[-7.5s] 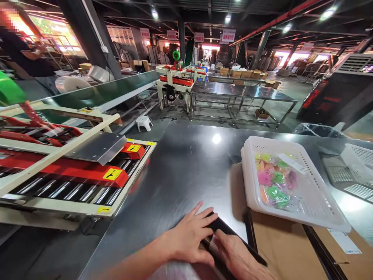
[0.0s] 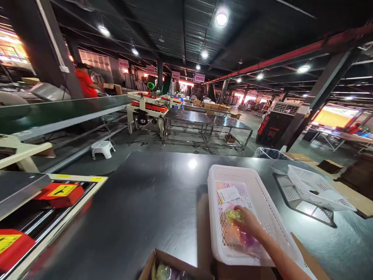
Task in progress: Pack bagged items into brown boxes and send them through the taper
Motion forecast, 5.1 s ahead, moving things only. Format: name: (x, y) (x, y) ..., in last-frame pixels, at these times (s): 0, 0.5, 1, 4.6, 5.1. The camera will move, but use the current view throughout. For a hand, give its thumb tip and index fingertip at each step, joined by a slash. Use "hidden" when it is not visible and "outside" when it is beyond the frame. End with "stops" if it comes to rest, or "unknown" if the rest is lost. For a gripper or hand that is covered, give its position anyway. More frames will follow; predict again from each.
bagged yellow and pink toys: (236, 222) outside outside outside outside
right hand: (237, 219)/(234, 211) outside outside/(160, 279) outside outside

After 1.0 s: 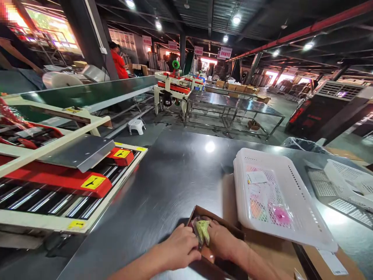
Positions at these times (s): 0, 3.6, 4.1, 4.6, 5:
small brown cardboard box: (214, 241) (198, 265) (201, 272) (200, 265) (199, 260)
bagged yellow and pink toys: (202, 232) (184, 249) (184, 249) hidden hidden
white card with red print: hidden outside (246, 249) (193, 235) (194, 250)
left hand: (197, 257)/(193, 256) (177, 278)/outside outside/(209, 279) unknown
right hand: (206, 243)/(195, 225) outside outside/(243, 259) (205, 256)/(190, 238) (200, 268)/(183, 246)

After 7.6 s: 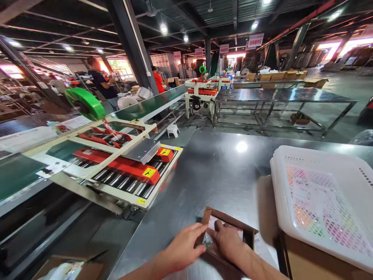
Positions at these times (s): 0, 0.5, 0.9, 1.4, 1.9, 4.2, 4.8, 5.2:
small brown cardboard box: (228, 237) (229, 246) (228, 237) (225, 238) (220, 238) (211, 214) (213, 217) (213, 217)
white card with red print: (224, 229) (215, 213) stops
white barcode shipping label: hidden hidden hidden hidden hidden hidden (256, 276) outside
left hand: (203, 252)/(211, 230) (209, 276)/(213, 248) (212, 239)/(206, 242) (208, 225)/(198, 199) (214, 271)/(230, 235) (221, 217)/(219, 198) outside outside

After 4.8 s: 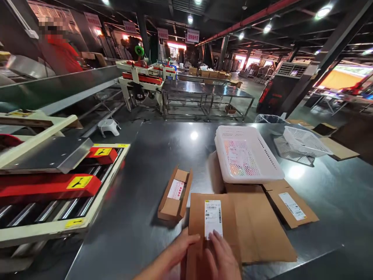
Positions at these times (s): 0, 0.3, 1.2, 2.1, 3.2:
flattened brown box: (212, 236) (198, 250) (199, 262) (200, 262) (201, 266)
white barcode shipping label: (213, 219) (203, 250) (203, 243) (203, 245) (204, 249)
left hand: (204, 239)/(210, 228) (182, 268)/(184, 255) outside/(191, 234) outside/(193, 236) outside/(196, 239)
right hand: (208, 252)/(209, 232) (213, 219)/(214, 210) (215, 233)/(210, 228) (217, 232)/(213, 229) (210, 228)/(200, 223)

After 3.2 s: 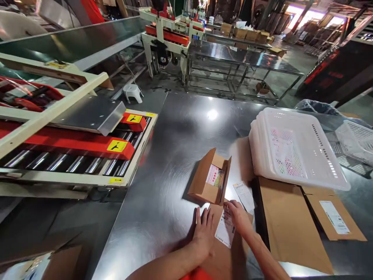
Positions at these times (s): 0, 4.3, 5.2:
flattened brown box: (220, 240) (227, 240) (231, 238)
white barcode shipping label: (226, 228) (228, 237) (228, 238)
left hand: (214, 256)/(217, 216) (217, 249)/(220, 221) (220, 255)/(224, 215)
right hand: (233, 212)/(223, 204) (236, 224)/(230, 216) (243, 239)/(235, 240)

